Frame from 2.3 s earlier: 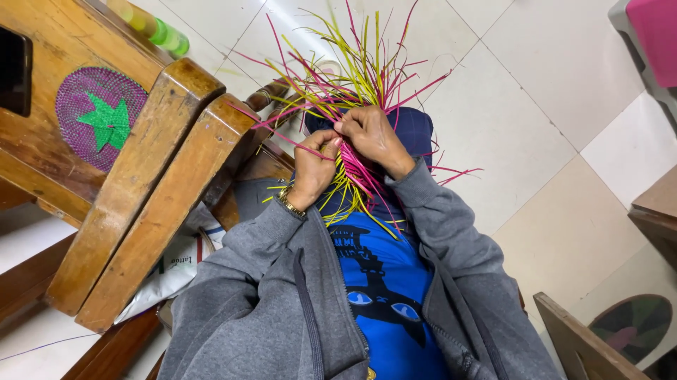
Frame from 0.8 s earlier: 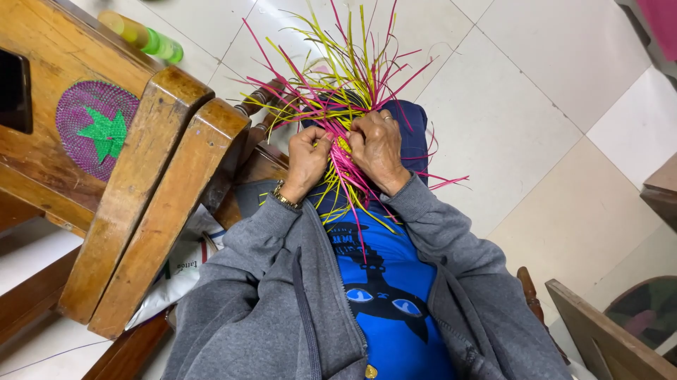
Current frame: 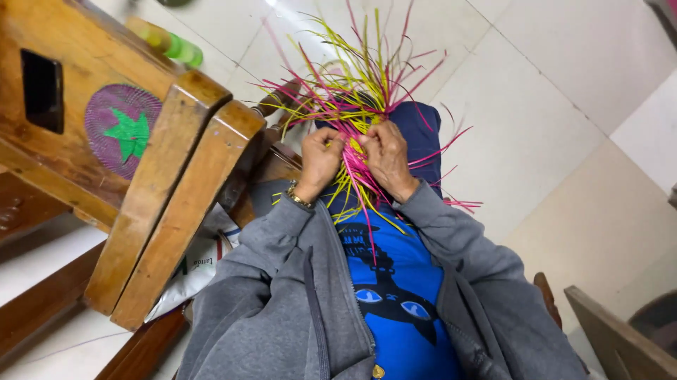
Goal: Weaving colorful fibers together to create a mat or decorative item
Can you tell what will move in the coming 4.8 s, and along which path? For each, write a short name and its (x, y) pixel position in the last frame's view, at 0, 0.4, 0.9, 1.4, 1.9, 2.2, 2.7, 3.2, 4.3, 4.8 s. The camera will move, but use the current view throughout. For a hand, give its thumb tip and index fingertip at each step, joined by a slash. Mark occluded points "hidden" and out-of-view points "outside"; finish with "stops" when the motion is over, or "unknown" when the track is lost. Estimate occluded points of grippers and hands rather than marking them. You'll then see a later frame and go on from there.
pink and yellow woven fiber piece: (354, 137) (359, 138) (365, 140) (369, 140) (376, 141) (375, 140) (367, 137) (371, 140) (374, 148) (375, 148)
left hand: (340, 135)/(344, 136) (338, 131)/(338, 134) (349, 132)/(351, 128) (355, 132)/(354, 129) (373, 142)/(377, 137) (362, 135)/(367, 131) (374, 142)/(361, 140) (359, 139)/(353, 145) (233, 181)/(231, 179) (388, 170)/(406, 163)
right hand: (360, 138)/(368, 138) (338, 166)/(356, 156) (350, 168)/(357, 157) (350, 168)/(359, 151) (343, 166)/(370, 137) (340, 167)/(372, 135) (348, 169)/(377, 134) (344, 170)/(374, 139) (344, 175)/(373, 144) (351, 168)/(372, 145)

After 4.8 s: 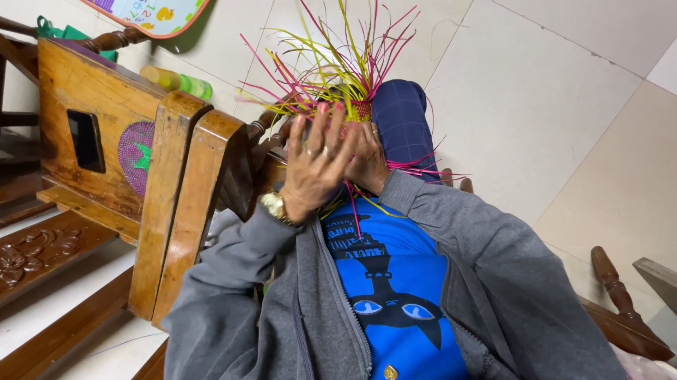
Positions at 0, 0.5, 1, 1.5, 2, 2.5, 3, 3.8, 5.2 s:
pink and yellow woven fiber piece: (347, 129) (351, 125) (350, 124) (346, 128) (339, 130) (338, 131) (340, 130) (341, 138) (336, 139)
left hand: (338, 138)/(352, 127) (339, 123)/(338, 117) (353, 126)/(343, 127) (316, 139)/(313, 133) (233, 163)/(225, 157) (317, 141)/(311, 130) (319, 132)/(321, 132) (323, 135)/(328, 136) (325, 135)/(329, 140)
right hand: (329, 152)/(342, 126) (330, 156)/(343, 123) (332, 158)/(348, 134) (329, 156)/(343, 126) (321, 161)/(334, 130) (324, 159)/(334, 129) (322, 160)/(334, 128) (315, 173)/(321, 172) (325, 130)/(325, 133)

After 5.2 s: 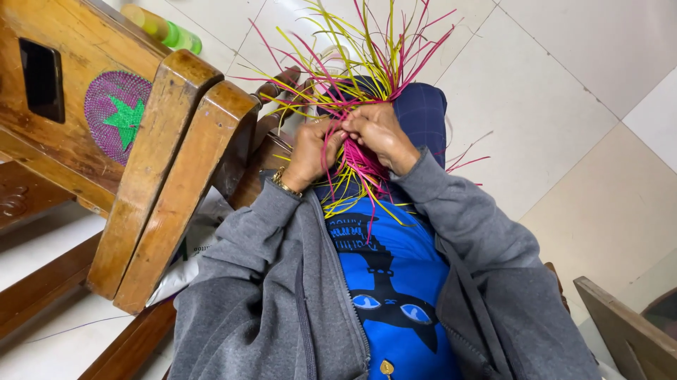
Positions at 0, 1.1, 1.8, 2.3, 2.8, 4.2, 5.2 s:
left hand: (345, 130)/(348, 135) (340, 126)/(343, 120) (341, 129)/(343, 124) (343, 127)/(347, 133) (347, 132)/(350, 133) (344, 129)/(346, 121) (346, 131)/(346, 131)
right hand: (346, 124)/(344, 127) (348, 130)/(345, 124) (317, 197)/(321, 199) (352, 147)/(354, 151) (362, 137)/(359, 141) (347, 122)/(344, 118) (325, 197)/(325, 196)

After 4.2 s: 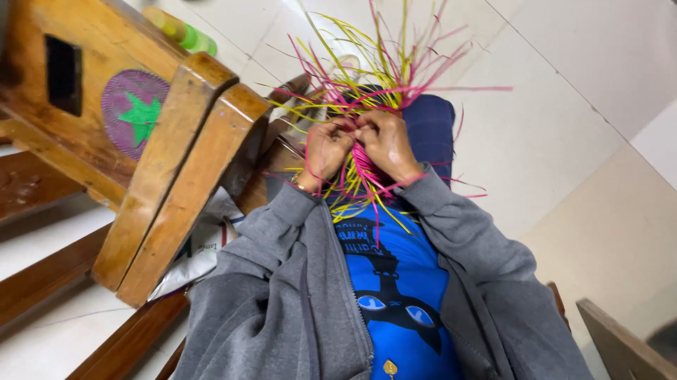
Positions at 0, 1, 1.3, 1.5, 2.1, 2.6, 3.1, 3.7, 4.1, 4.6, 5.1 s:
pink and yellow woven fiber piece: (361, 135) (373, 141) (369, 140) (369, 142) (372, 144) (368, 141) (372, 143) stops
left hand: (355, 135)/(358, 127) (357, 137)/(357, 138) (358, 134)/(360, 139) (362, 135)/(365, 142) (363, 139)/(365, 141) (360, 138)/(364, 135) (361, 136)/(364, 137) (363, 136)/(369, 140) (370, 132)/(375, 133) (372, 139)/(377, 137) (374, 136)/(379, 134)
right hand: (359, 128)/(356, 124) (333, 200)/(334, 199) (370, 152)/(370, 152) (368, 153)/(375, 151) (369, 121)/(369, 126) (360, 135)/(358, 131) (334, 204)/(336, 204) (377, 152)/(381, 155) (386, 151)/(385, 150) (377, 152)/(377, 156) (368, 140)/(363, 148)

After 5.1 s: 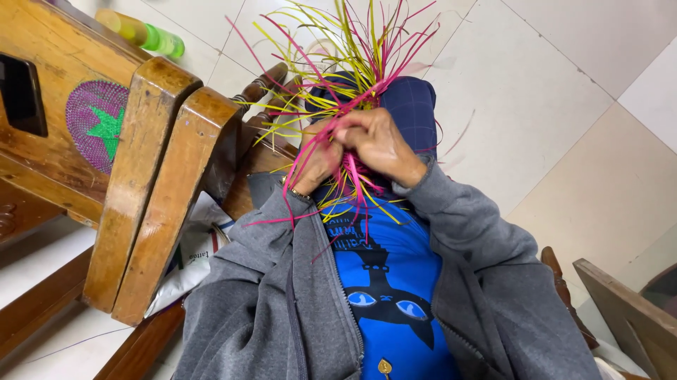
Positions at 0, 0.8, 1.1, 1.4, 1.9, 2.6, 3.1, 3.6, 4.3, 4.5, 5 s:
left hand: (351, 126)/(358, 123) (343, 124)/(346, 135) (344, 126)/(353, 131) (349, 130)/(357, 129) (346, 124)/(350, 129) (346, 128)/(350, 127) (356, 122)/(362, 125) (359, 127)/(358, 132) (349, 131)/(353, 130) (346, 125)/(347, 127) (357, 116)/(361, 122)
right hand: (345, 132)/(341, 141) (333, 174)/(339, 175) (357, 152)/(360, 150) (364, 151)/(369, 155) (350, 121)/(348, 124) (339, 145)/(344, 144) (375, 141)/(378, 145) (370, 120)/(371, 128) (351, 127)/(353, 124) (341, 179)/(341, 175) (352, 134)/(354, 122)

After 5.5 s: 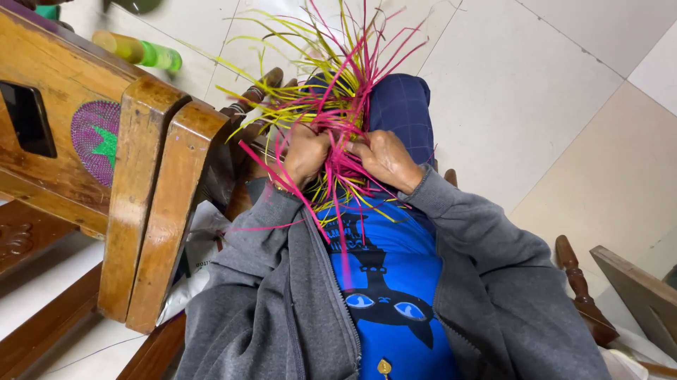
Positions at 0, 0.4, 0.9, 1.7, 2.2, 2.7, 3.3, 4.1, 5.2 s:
pink and yellow woven fiber piece: (344, 133) (336, 137) (339, 140) (340, 135) (338, 141) (341, 140) (345, 130) (338, 133) (329, 152)
left hand: (339, 133)/(348, 131) (321, 142)/(329, 144) (324, 143)/(330, 140) (330, 128)/(324, 129) (333, 131)/(331, 125) (334, 135)/(336, 128) (334, 113)/(329, 119) (327, 122)/(331, 125) (319, 151)/(321, 149)
right hand: (351, 147)/(362, 157) (349, 151)/(351, 153) (325, 149)/(332, 161) (342, 201)/(332, 216) (330, 133)/(326, 129) (334, 132)/(325, 129) (287, 167)/(284, 170) (344, 176)/(333, 153) (327, 133)/(330, 140)

